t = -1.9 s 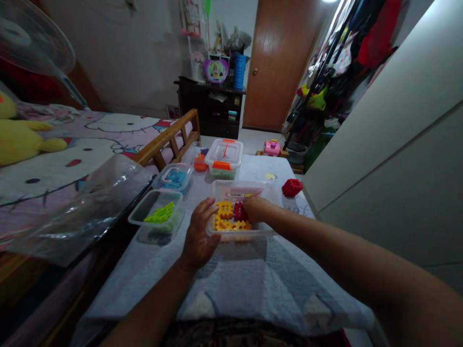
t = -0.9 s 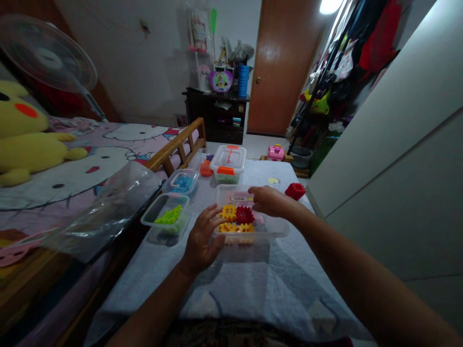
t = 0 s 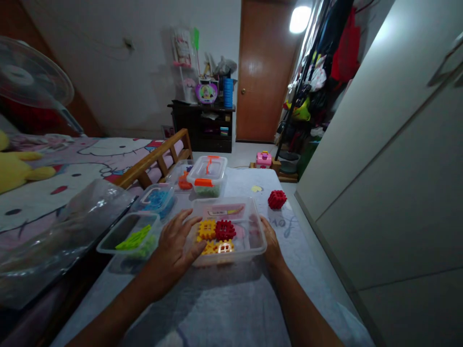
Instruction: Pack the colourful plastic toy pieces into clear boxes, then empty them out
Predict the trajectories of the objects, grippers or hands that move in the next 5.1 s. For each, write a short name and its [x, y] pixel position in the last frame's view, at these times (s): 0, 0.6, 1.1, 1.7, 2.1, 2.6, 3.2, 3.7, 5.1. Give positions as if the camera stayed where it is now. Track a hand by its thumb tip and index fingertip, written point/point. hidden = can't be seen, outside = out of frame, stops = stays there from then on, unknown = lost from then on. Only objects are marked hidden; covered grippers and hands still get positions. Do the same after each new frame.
clear open plastic box: [225, 231] [238, 239] [242, 240] [225, 232] [226, 235] [228, 233] [228, 232] [228, 231] [242, 239]
stack of red toy pieces: [278, 197] [281, 196] [281, 197] [269, 179] [244, 220] [246, 224] stops
left hand: [202, 239]/[204, 217] [279, 209]/[279, 191] [277, 208]/[276, 195] [265, 192]/[263, 178] [242, 235]/[240, 219] [241, 235]/[241, 220] [242, 239]/[239, 226] [246, 235]/[236, 225] [276, 213]/[281, 196]
right hand: [260, 223]/[251, 212] [256, 224]/[248, 222] [253, 226]/[247, 222] [253, 225]/[248, 224] [251, 225]/[247, 226] stops

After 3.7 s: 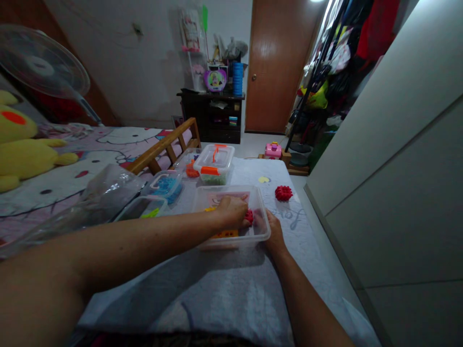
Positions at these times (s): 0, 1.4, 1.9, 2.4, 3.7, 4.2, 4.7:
clear open plastic box: [231, 219] [246, 226] [253, 227] [233, 220] stops
stack of red toy pieces: [284, 193] [289, 194] [288, 195] [290, 195] [252, 215] [256, 187] [287, 180]
left hand: [250, 224]/[240, 214] [282, 205]/[289, 188] [281, 204]/[285, 198] [284, 202]/[287, 196] [243, 229]/[248, 213] [249, 201]/[252, 190] [283, 192]/[280, 183]
right hand: [254, 216]/[251, 216] [255, 213]/[248, 216] [255, 215]/[249, 213] [268, 215]/[262, 210] [273, 213]/[269, 210] [271, 213]/[267, 209] [275, 207]/[272, 203]

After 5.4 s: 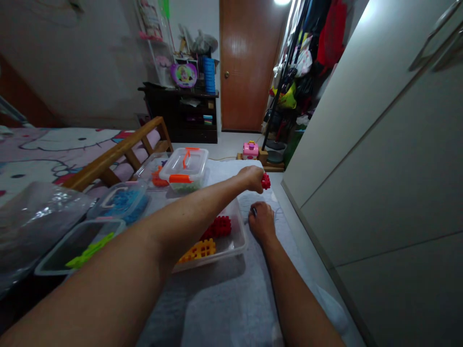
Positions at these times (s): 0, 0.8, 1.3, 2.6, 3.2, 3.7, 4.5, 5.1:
clear open plastic box: [213, 239] [213, 239] [213, 239] [213, 239] [199, 234] [197, 233] [192, 241] [199, 235]
stack of red toy pieces: [208, 230] [208, 230] [208, 230] [208, 230] [208, 230] [197, 230] [195, 232] [199, 233]
stack of red toy pieces: [222, 227] [222, 227] [222, 227] [222, 227] [222, 227] [211, 227] [209, 228] [210, 225]
stack of red toy pieces: [265, 181] [232, 233] [229, 239] [228, 239] [228, 239] [224, 241] [222, 249] [230, 235]
left hand: [259, 193]/[258, 182] [223, 254]/[224, 231] [218, 256]/[228, 235] unknown
right hand: [253, 212]/[250, 208] [253, 211]/[250, 209] [253, 211]/[250, 208] [253, 211]/[250, 208] [251, 208]/[248, 208] [238, 205]/[233, 200] [240, 215]/[238, 210] [246, 234]/[245, 218]

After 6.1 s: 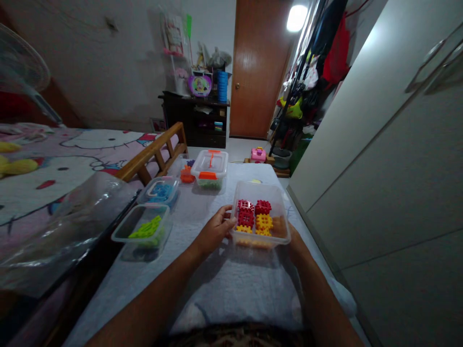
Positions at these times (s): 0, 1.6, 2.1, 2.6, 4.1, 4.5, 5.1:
clear open plastic box: [259, 217] [250, 208] [239, 209] [242, 207] [269, 178] [271, 177] [268, 170]
left hand: [238, 218]/[238, 208] [228, 218]/[218, 205] [224, 216]/[219, 204] [225, 218]/[216, 203] [222, 222]/[219, 210] [220, 202]/[213, 191] [215, 180]/[207, 168]
right hand: [271, 222]/[266, 215] [245, 232]/[265, 203] [232, 244]/[253, 209] [233, 244]/[251, 210] [287, 181]/[284, 183] [268, 185]/[295, 178] [260, 181]/[277, 172]

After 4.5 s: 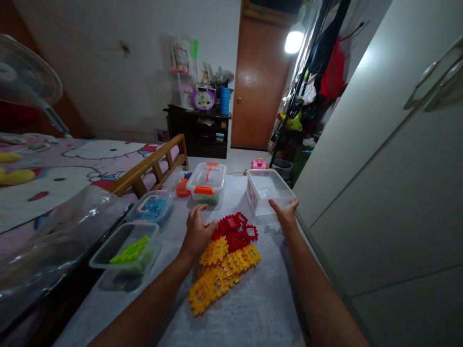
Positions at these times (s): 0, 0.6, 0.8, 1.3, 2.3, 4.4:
clear open plastic box: [270, 192] [267, 184] [267, 181] [266, 175] stops
clear box with orange latches: [207, 185] [208, 183] [207, 182] [208, 180] [209, 180] [218, 204]
clear lid with orange handle: [208, 175] [208, 175] [208, 175] [208, 174] [209, 173] [218, 193]
left hand: [214, 221]/[208, 208] [211, 195]/[204, 183] [213, 194]/[209, 184] [216, 191]/[213, 184] [214, 184]/[214, 179] unknown
right hand: [267, 201]/[296, 194] [258, 197]/[276, 188] [258, 190]/[275, 183] [257, 182]/[273, 176] [259, 180]/[277, 171] [241, 182]/[240, 188]

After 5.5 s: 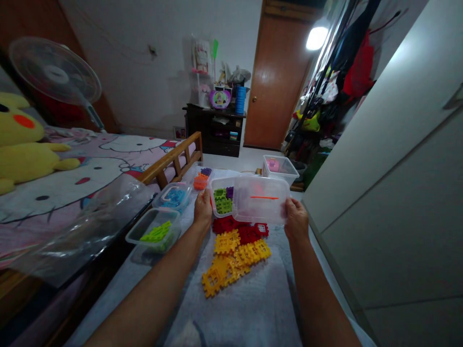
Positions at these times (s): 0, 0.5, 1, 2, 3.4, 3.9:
clear box with orange latches: [230, 200] [236, 201] [235, 207] [244, 208] [233, 189] [234, 189]
clear lid with orange handle: [262, 200] [290, 209] [282, 212] [284, 212] [281, 209] [290, 201]
left hand: [209, 187]/[212, 195] [218, 196]/[210, 193] [218, 209]/[209, 200] [221, 225]/[216, 222] [219, 185]/[213, 183] [219, 170]/[216, 175]
right hand: [287, 199]/[287, 201] [306, 220]/[313, 219] [291, 219]/[295, 216] [242, 223]/[243, 219] [283, 212]/[286, 209] [298, 205]/[295, 207]

